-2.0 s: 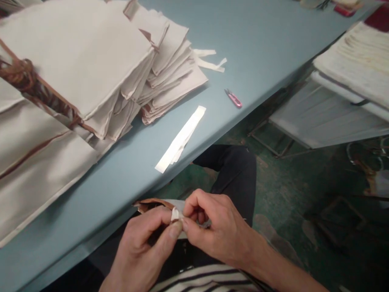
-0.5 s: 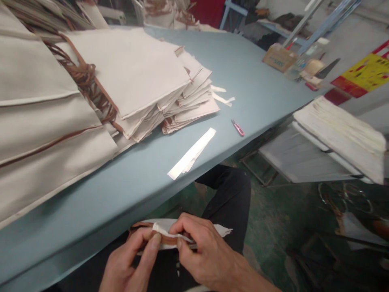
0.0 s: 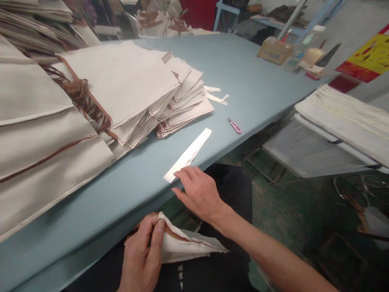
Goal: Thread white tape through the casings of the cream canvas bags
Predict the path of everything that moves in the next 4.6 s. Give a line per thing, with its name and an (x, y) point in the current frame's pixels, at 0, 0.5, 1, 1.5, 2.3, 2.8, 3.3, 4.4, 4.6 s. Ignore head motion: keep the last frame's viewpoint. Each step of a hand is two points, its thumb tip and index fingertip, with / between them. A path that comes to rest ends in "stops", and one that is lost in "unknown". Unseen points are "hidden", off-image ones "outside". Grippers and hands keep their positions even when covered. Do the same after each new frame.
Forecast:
cream canvas bag with brown lining: (179, 243) (176, 227) (175, 210) (176, 206) (174, 204) (177, 211) (174, 211) (184, 216) (187, 209)
white tape strip: hidden hidden (186, 153) (183, 158) (179, 160) (174, 160) (185, 150) (250, 120) (266, 99)
small stack of white tape strips: (188, 155) (188, 155) (190, 151) (186, 156) (184, 156) (185, 158) (179, 162) stops
left hand: (162, 223)/(167, 228) (160, 202)/(162, 210) (163, 185)/(164, 178) (164, 188)/(166, 182) (160, 186)/(161, 178) (165, 188)/(169, 180) (155, 192)/(156, 192) (172, 187)/(170, 170) (174, 187)/(170, 170)
right hand: (175, 189)/(174, 179) (172, 174)/(174, 178) (176, 167)/(175, 171) (167, 172)/(171, 180) (169, 173)/(168, 180) (179, 154)/(182, 163) (194, 146)/(193, 153) (262, 82)/(256, 87) (266, 86)/(265, 90)

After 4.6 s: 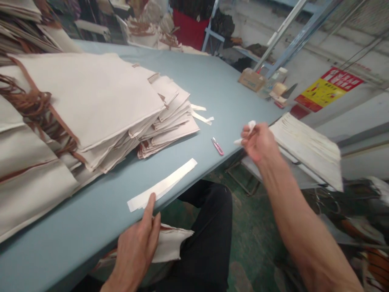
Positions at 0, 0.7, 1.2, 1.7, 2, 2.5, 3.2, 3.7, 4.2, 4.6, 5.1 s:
cream canvas bag with brown lining: (166, 243) (156, 254) (158, 250) (160, 247) (152, 250) (135, 247) (163, 274) (162, 239) (145, 277) outside outside
white tape strip: (246, 132) (174, 208) (174, 187) (183, 200) (164, 213) (153, 209) (168, 215) (210, 160) (148, 226) (127, 258) (130, 260)
small stack of white tape strips: (163, 186) (150, 195) (151, 188) (156, 179) (154, 180) (145, 209) (162, 176) (164, 173) (162, 175) stops
left hand: (153, 216)/(150, 195) (135, 218)/(133, 196) (138, 217)/(136, 197) (145, 208)/(143, 189) (134, 210)/(133, 194) (116, 232)/(125, 231) (147, 212)/(151, 192) (151, 197)/(143, 180) (130, 249)/(131, 263) (115, 269)/(128, 257) (120, 264)/(134, 261)
right hand: (246, 121)/(245, 125) (171, 196)/(172, 204) (171, 174)/(169, 178) (176, 182)/(174, 189) (161, 179)/(157, 187) (152, 209)/(156, 216) (163, 177)/(163, 182) (212, 148)/(209, 151) (151, 225)/(149, 236) (125, 263)/(119, 285) (132, 267)/(124, 291)

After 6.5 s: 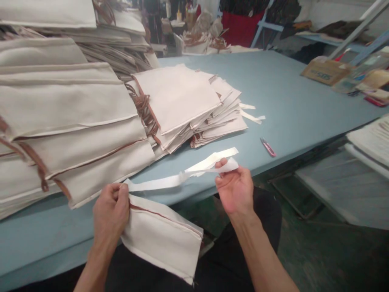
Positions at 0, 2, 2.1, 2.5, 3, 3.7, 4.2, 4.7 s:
cream canvas bag with brown lining: (163, 238) hidden hidden (210, 262) (222, 279) (226, 261) (217, 259) (208, 250)
white tape strip: (219, 167) (189, 149) (176, 160) (184, 234) (205, 238) (219, 229) (205, 219) (209, 205)
long white backing paper strip: (155, 183) (142, 178) stops
right hand: (232, 163)/(227, 161) (180, 108)/(198, 133) (163, 120)/(189, 150) (176, 171)/(206, 196) (213, 192)/(223, 208) (231, 208)/(227, 207) (208, 223)/(203, 221) (208, 204)/(205, 211)

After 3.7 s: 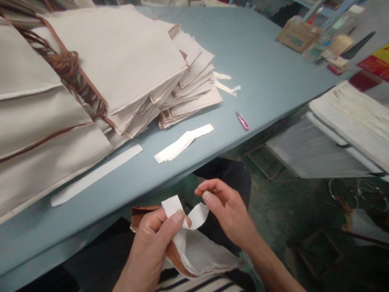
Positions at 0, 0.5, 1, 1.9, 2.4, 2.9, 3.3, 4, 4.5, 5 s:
cream canvas bag with brown lining: (194, 250) (186, 249) (178, 240) (170, 238) (157, 243) (150, 246) (150, 246) (159, 234) (164, 228) (165, 232)
white tape strip: (188, 217) (173, 210) (179, 193) (200, 204) (180, 223) (170, 224) (171, 222) (175, 217) stops
left hand: (184, 211)/(187, 231) (189, 213)/(189, 231) (160, 212)/(166, 225) (156, 228)/(162, 235) (150, 211)/(155, 235) (143, 214)/(156, 230) (143, 210)/(151, 236) (153, 204)/(153, 231) (161, 215)/(163, 218) (159, 220)/(168, 218)
right hand: (202, 191)/(200, 190) (174, 215)/(170, 212) (177, 192)/(176, 199) (190, 206)/(190, 215) (162, 216)/(169, 229) (151, 218)/(158, 228) (155, 213)/(156, 222) (166, 202)/(167, 214) (165, 204)/(166, 213) (164, 214)/(168, 213)

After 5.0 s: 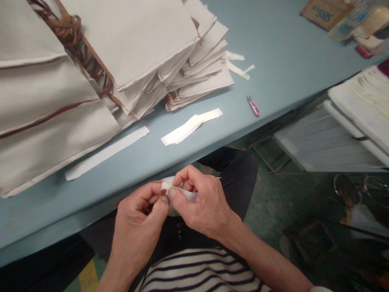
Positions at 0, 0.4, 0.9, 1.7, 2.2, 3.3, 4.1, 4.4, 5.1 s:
cream canvas bag with brown lining: (172, 206) (173, 204) (178, 210) (181, 252) (176, 247) (157, 245) (193, 262) (192, 276) (213, 259)
white tape strip: (184, 193) (182, 188) (172, 192) (181, 278) (165, 267) (175, 263) (174, 266) (170, 282) (190, 276)
left hand: (166, 195)/(175, 195) (165, 194)/(173, 197) (166, 192)/(167, 203) unknown
right hand: (171, 190)/(175, 189) (167, 186)/(177, 189) (162, 170)/(175, 188) (147, 248)/(176, 216) (150, 225)/(172, 219) (145, 233)/(181, 222) (155, 234)/(183, 228) (152, 232)/(180, 234) (158, 241)/(180, 226)

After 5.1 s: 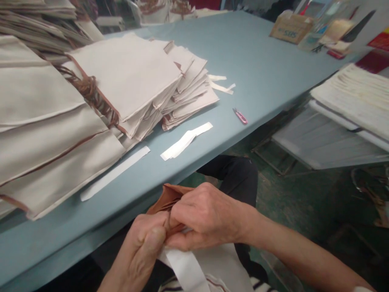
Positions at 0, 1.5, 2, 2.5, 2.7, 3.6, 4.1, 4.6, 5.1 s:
cream canvas bag with brown lining: (207, 255) (183, 232) (211, 232) (248, 233) (227, 236) (168, 241) (174, 224) (168, 213) (167, 205)
right hand: (159, 241)/(179, 230) (213, 179)/(208, 197) unknown

